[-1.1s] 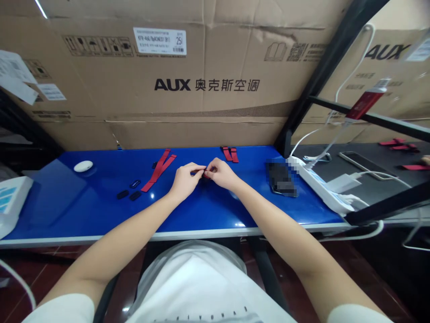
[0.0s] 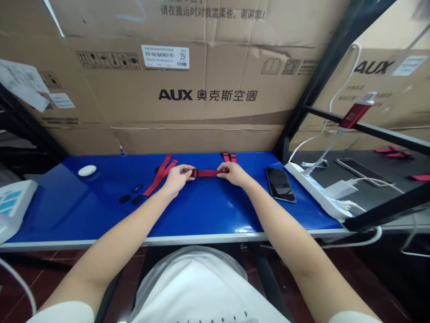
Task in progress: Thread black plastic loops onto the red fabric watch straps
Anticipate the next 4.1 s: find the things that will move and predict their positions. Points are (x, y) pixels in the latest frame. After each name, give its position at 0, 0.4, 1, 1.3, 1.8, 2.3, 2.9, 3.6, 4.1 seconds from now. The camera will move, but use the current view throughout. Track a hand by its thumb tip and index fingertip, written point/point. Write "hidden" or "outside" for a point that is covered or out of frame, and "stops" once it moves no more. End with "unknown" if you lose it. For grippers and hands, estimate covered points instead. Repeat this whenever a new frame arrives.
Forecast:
red fabric watch strap: (208, 173) (207, 176) (207, 177) (202, 178) (204, 181) (206, 181) (206, 184) (206, 180) (203, 175)
left hand: (195, 171)/(195, 169) (190, 172)/(190, 171) (196, 173)/(193, 174) (202, 171)/(197, 175) (205, 175)/(199, 177) (205, 179)/(208, 175) (209, 185)/(209, 180) (205, 176)/(207, 172) (204, 173)/(204, 169)
right hand: (218, 175)/(217, 172) (224, 175)/(221, 168) (217, 172)/(217, 169) (206, 181)/(203, 180) (205, 180)/(209, 186) (206, 180)/(209, 186) (208, 187)/(211, 190) (206, 179)/(208, 180) (204, 174)/(205, 168)

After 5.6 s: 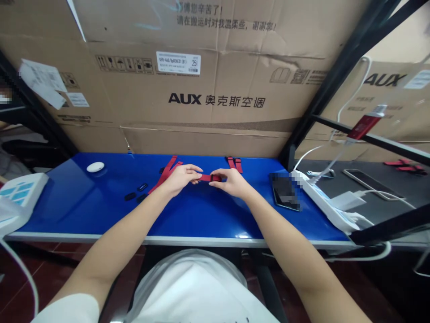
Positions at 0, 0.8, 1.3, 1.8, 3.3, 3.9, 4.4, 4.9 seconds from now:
red fabric watch strap: (208, 178) (204, 174) (230, 165) stops
red fabric watch strap: (169, 167) (169, 167) (169, 167) (169, 167) hidden (208, 179) (211, 183) (220, 185)
left hand: (204, 175)/(203, 171) (207, 182)/(208, 182) (203, 186)/(198, 174) (203, 186)/(198, 174) (194, 173)/(196, 173) (168, 171)/(167, 164) (166, 170)/(165, 169) (163, 168)/(164, 166)

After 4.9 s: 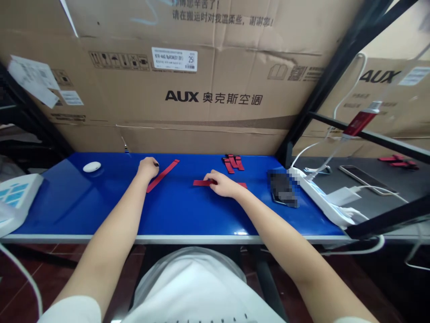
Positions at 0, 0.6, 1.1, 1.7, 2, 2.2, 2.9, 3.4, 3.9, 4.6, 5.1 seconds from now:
red fabric watch strap: (218, 183) (211, 175) (208, 178) (212, 183) (210, 177) (210, 179) (210, 181) (213, 180) (220, 175) stops
black plastic loop: (156, 165) (200, 178) (188, 179) (200, 183) (201, 178) (201, 174) (204, 177) (208, 176) (219, 173) stops
black plastic buckle piece: (128, 196) (128, 196) (128, 196) (128, 196) (128, 196) (128, 196) (128, 196) (128, 196) hidden hidden (153, 189)
left hand: (161, 167)/(162, 165) (205, 173)/(204, 172) (197, 173)/(193, 173) (207, 177)/(203, 177) (207, 180)/(206, 176) (208, 178)/(206, 177) (207, 175)/(204, 176) (210, 180)/(211, 181) (159, 183)/(160, 177) (142, 197)/(140, 190) (150, 191)/(154, 191)
right hand: (210, 185)/(204, 183) (209, 175)/(210, 175) (211, 173)/(222, 183) (204, 178)/(208, 182) (207, 174)/(209, 176) (207, 176)/(209, 178) (207, 176)/(208, 179) (204, 180)/(203, 176) (210, 176)/(213, 175) (213, 171)/(215, 170) (211, 171)/(214, 172)

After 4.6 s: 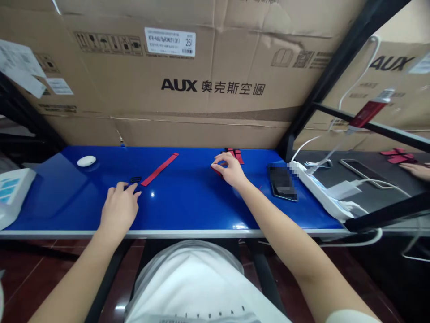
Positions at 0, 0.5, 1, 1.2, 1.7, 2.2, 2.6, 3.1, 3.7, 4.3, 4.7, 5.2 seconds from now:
red fabric watch strap: (221, 166) (220, 166) (218, 167) (220, 174) (214, 168) (209, 169) (208, 168) (204, 163) (207, 170) (207, 165) (205, 164) (204, 168)
black plastic buckle piece: hidden (150, 183) (151, 172) (165, 170) (200, 164) (202, 167) (202, 167) (204, 168) (201, 170) (201, 170) (202, 166) (199, 165)
left hand: (139, 191)/(137, 184) (147, 185)/(151, 185) (152, 175)/(155, 173) (177, 167)/(180, 162) (204, 162)/(202, 158) (202, 167)/(203, 162) (202, 168)/(203, 161) (203, 170)/(204, 164) (200, 172)/(205, 167) (202, 172)/(207, 168) (204, 166)/(204, 163) (200, 165)/(198, 161)
right hand: (212, 164)/(214, 164) (210, 165)/(213, 166) (207, 166)/(212, 166) (208, 160)/(212, 161) (201, 166)/(205, 168) (204, 170)/(206, 173) (205, 168)/(207, 171) (203, 165)/(203, 164) (206, 171)/(208, 172) (206, 173)/(207, 174) (202, 169)/(207, 161) (207, 166)/(202, 165)

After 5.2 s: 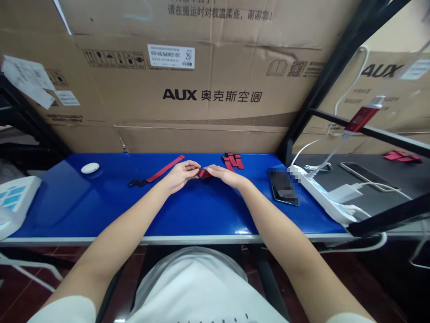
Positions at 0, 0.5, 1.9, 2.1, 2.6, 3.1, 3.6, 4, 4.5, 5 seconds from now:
black plastic buckle piece: (200, 171) (190, 166) hidden hidden hidden hidden hidden hidden hidden hidden
left hand: (201, 171)/(198, 167) (189, 165)/(186, 162) (203, 168)/(199, 165) (204, 168)/(203, 163) (205, 169)/(206, 167) (205, 170)/(206, 163) (207, 176)/(207, 167) (207, 178)/(206, 170) (204, 174)/(201, 165) (203, 170)/(200, 164)
right hand: (207, 171)/(202, 171) (213, 178)/(214, 171) (204, 171)/(205, 175) (204, 172)/(205, 175) (201, 171)/(206, 177) (205, 170)/(206, 172) (205, 173)/(209, 174) (204, 174)/(208, 175) (201, 176)/(201, 166) (202, 175)/(207, 168)

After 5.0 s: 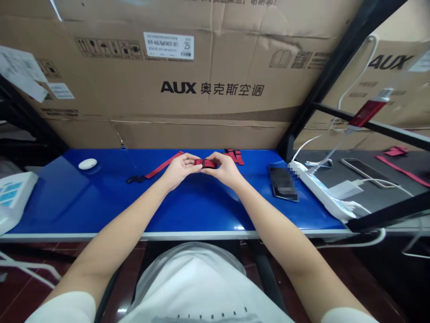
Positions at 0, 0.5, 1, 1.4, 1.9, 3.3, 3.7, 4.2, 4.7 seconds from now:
red fabric watch strap: (206, 163) (202, 165) (201, 171) (201, 168) (201, 168) (201, 168) (201, 169) (224, 161) (229, 161)
red fabric watch strap: (163, 165) (163, 165) (163, 165) (163, 165) (163, 165) (163, 165) (163, 165) (163, 163) (187, 166)
left hand: (202, 166)/(199, 160) (195, 165)/(192, 163) (202, 184)/(203, 179) (207, 177)/(206, 174) (202, 179)/(195, 166) (202, 180)/(196, 167) (191, 171)/(186, 161) (179, 167)/(168, 160) (188, 175)/(184, 166)
right hand: (202, 171)/(206, 163) (203, 172)/(204, 163) (218, 171)/(215, 162) (214, 172)/(216, 162) (206, 179)/(210, 165) (204, 178)/(209, 165) (204, 178)/(204, 163) (221, 172)/(219, 164) (208, 174)/(203, 161)

